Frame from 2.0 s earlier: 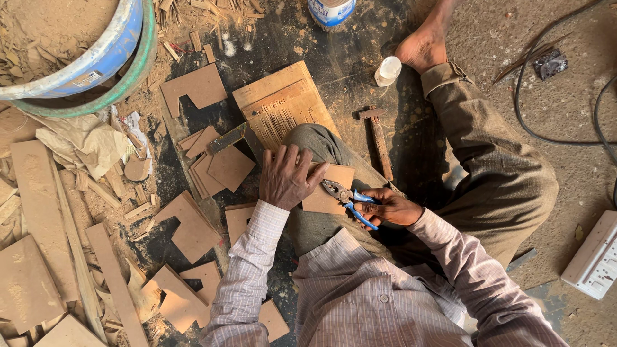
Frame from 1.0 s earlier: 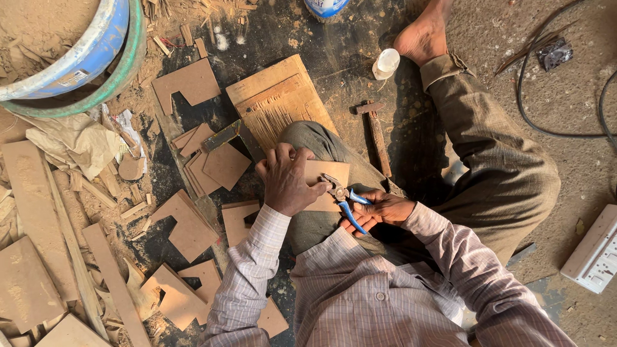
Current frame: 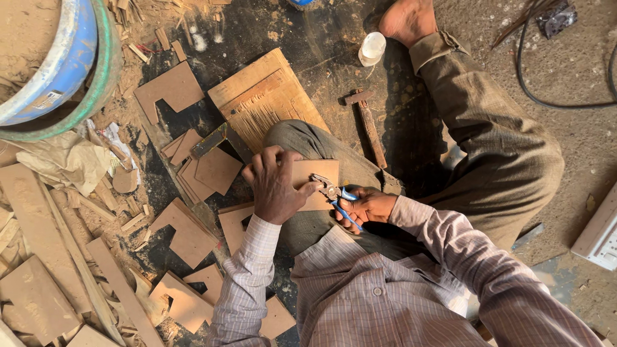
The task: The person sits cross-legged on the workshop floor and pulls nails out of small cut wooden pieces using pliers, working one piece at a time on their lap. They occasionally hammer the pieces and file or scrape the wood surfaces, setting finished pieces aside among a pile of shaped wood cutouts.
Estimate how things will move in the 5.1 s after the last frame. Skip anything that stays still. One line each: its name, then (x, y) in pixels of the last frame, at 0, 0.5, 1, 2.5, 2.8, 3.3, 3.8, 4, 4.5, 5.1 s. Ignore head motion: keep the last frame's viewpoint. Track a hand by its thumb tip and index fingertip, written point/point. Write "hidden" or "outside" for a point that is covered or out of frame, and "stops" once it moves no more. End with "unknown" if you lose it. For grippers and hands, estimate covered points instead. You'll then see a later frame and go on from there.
blue-handled pliers: (335, 197) (339, 204) (341, 209) (349, 202) (351, 200) (351, 199) (351, 199) (352, 197) (352, 206) (353, 213)
left hand: (317, 190)/(296, 158) (310, 205)/(307, 160) (306, 170)/(302, 156) (305, 160)/(300, 154) (311, 160)/(302, 152) (313, 158)/(302, 151) (317, 159)/(301, 150) (317, 160)/(305, 150) (350, 178)/(331, 169) (351, 181)/(330, 171)
right hand: (342, 203)/(337, 213) (342, 210)/(343, 222) (345, 215)/(345, 230) (356, 204)/(350, 220) (359, 203)/(356, 217) (355, 202)/(352, 218) (358, 204)/(356, 219) (358, 212)/(357, 219) (356, 236)/(361, 228) (352, 241)/(357, 234)

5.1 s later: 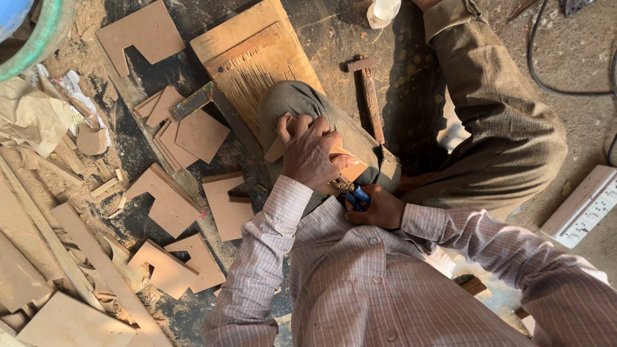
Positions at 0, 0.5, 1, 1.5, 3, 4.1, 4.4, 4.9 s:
blue-handled pliers: (351, 192) (350, 191) (349, 191) (349, 195) (351, 194) (336, 213) (366, 211) (386, 159)
notched wooden piece with nails: (320, 162) (318, 163) (320, 161) (320, 162) (322, 160) (324, 156) (330, 159) (332, 176)
left hand: (355, 161)/(333, 149) (352, 159)/(330, 148) (353, 161)/(333, 149) (352, 162)/(333, 151) (351, 156)/(335, 148) (357, 149)/(337, 140) (365, 150)/(345, 144) (348, 158)/(331, 156)
right hand: (348, 220)/(353, 214) (357, 196)/(350, 211) (348, 220)/(354, 213) (343, 219)/(352, 213) (344, 205)/(350, 217) (345, 214)/(350, 200) (370, 222)/(372, 208) (351, 188)/(369, 171)

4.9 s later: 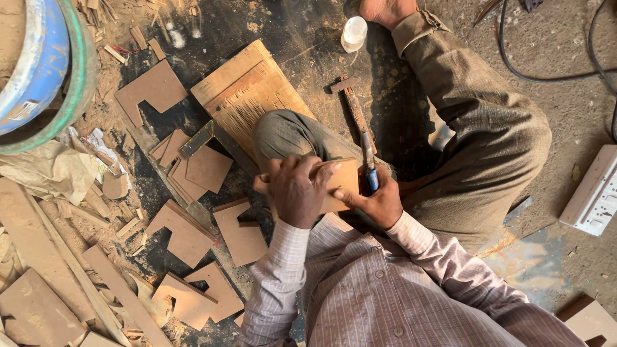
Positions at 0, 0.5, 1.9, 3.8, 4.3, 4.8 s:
blue-handled pliers: (369, 164) (370, 168) (390, 151) hidden hidden hidden
notched wooden piece with nails: (320, 186) (310, 209) (94, 312) hidden hidden hidden
left hand: (331, 167)/(316, 168) (319, 180)/(310, 186) (131, 279)/(134, 271) unknown
right hand: (340, 195)/(356, 178) (346, 194)/(357, 195) (368, 149)/(362, 153) outside outside outside

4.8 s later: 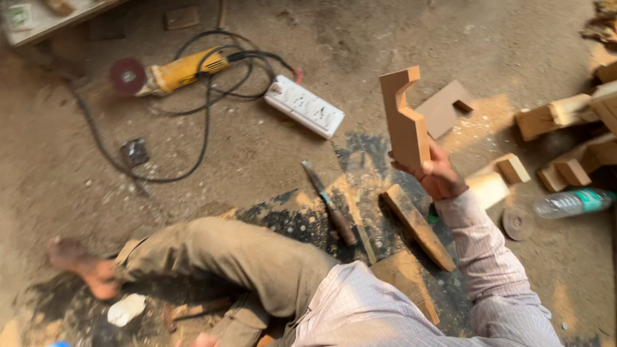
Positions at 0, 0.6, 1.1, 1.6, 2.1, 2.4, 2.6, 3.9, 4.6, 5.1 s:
thick layered notched wooden piece: (406, 122) (205, 338) outside outside outside (195, 346) (199, 344) (200, 337) (197, 331) (192, 319)
left hand: (189, 315)/(149, 324) outside/(176, 344) outside outside/(185, 338) outside/(206, 334) outside/(203, 332) outside/(201, 328) (210, 344)/(210, 321) (210, 334)/(219, 311) (200, 323)/(207, 309)
right hand: (424, 163)/(404, 127) outside/(241, 312) outside/(200, 342) outside/(204, 332) outside/(211, 330) outside/(208, 328) outside/(213, 323) (238, 345)/(220, 334) (221, 345)/(199, 333) (210, 329)/(195, 315)

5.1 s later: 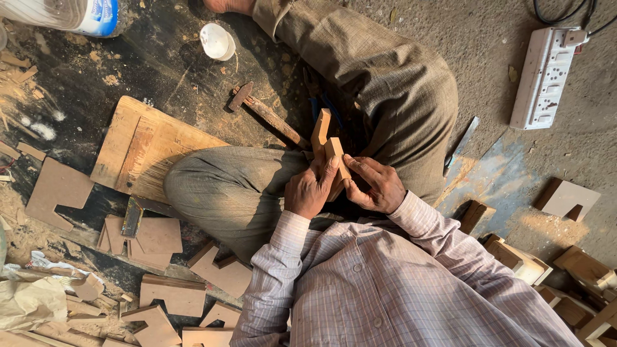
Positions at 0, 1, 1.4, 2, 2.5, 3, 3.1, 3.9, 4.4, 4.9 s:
thick layered notched wooden piece: (331, 152) (326, 143) (327, 143) (345, 145) (336, 151) (334, 151) (334, 150) (336, 144) stops
wooden-handled chisel: (453, 157) (453, 157) (453, 157) (453, 157) (483, 179) (415, 217) (417, 220) (424, 222) stops
left hand: (334, 163)/(322, 147) (337, 179)/(336, 150) (338, 177)/(332, 149) (352, 178)/(348, 150) (349, 184)/(343, 157) (348, 187)/(343, 158) (349, 185)/(343, 157) (353, 179)/(347, 148) stops
right hand: (347, 182)/(347, 156) (341, 179)/(341, 154) (344, 179)/(342, 151) (468, 151)/(487, 145) (485, 161)/(482, 158) (408, 222)/(413, 203) (408, 219)/(410, 202) (400, 214)/(397, 187) (404, 209)/(399, 184) (404, 209)/(398, 185)

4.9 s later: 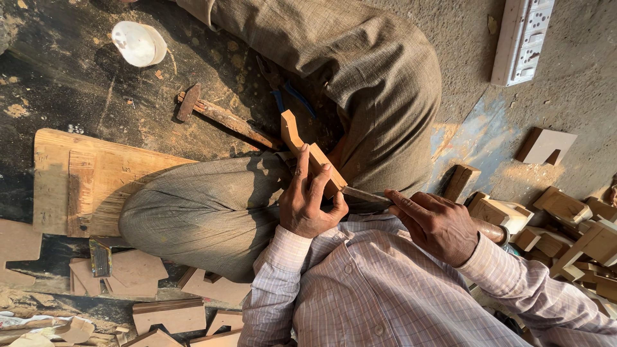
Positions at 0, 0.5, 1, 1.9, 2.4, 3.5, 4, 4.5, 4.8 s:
wooden-handled chisel: (416, 209) (427, 212) (436, 213) (439, 212) (441, 213) (442, 209) (427, 229) (425, 234) (424, 229)
left hand: (338, 191)/(327, 161) (342, 189)/(332, 160) (346, 186)/(336, 158) (347, 183)/(335, 159) (348, 183)/(335, 162) (351, 184)/(318, 142) (344, 185)/(303, 135) stops
right hand: (396, 215)/(386, 190) (398, 213)/(391, 186) (402, 209)/(399, 185) (402, 203)/(401, 185) (407, 203)/(400, 186) (398, 210)/(396, 177) (440, 251)/(409, 211) (430, 254)/(405, 213) (433, 248)/(407, 212)

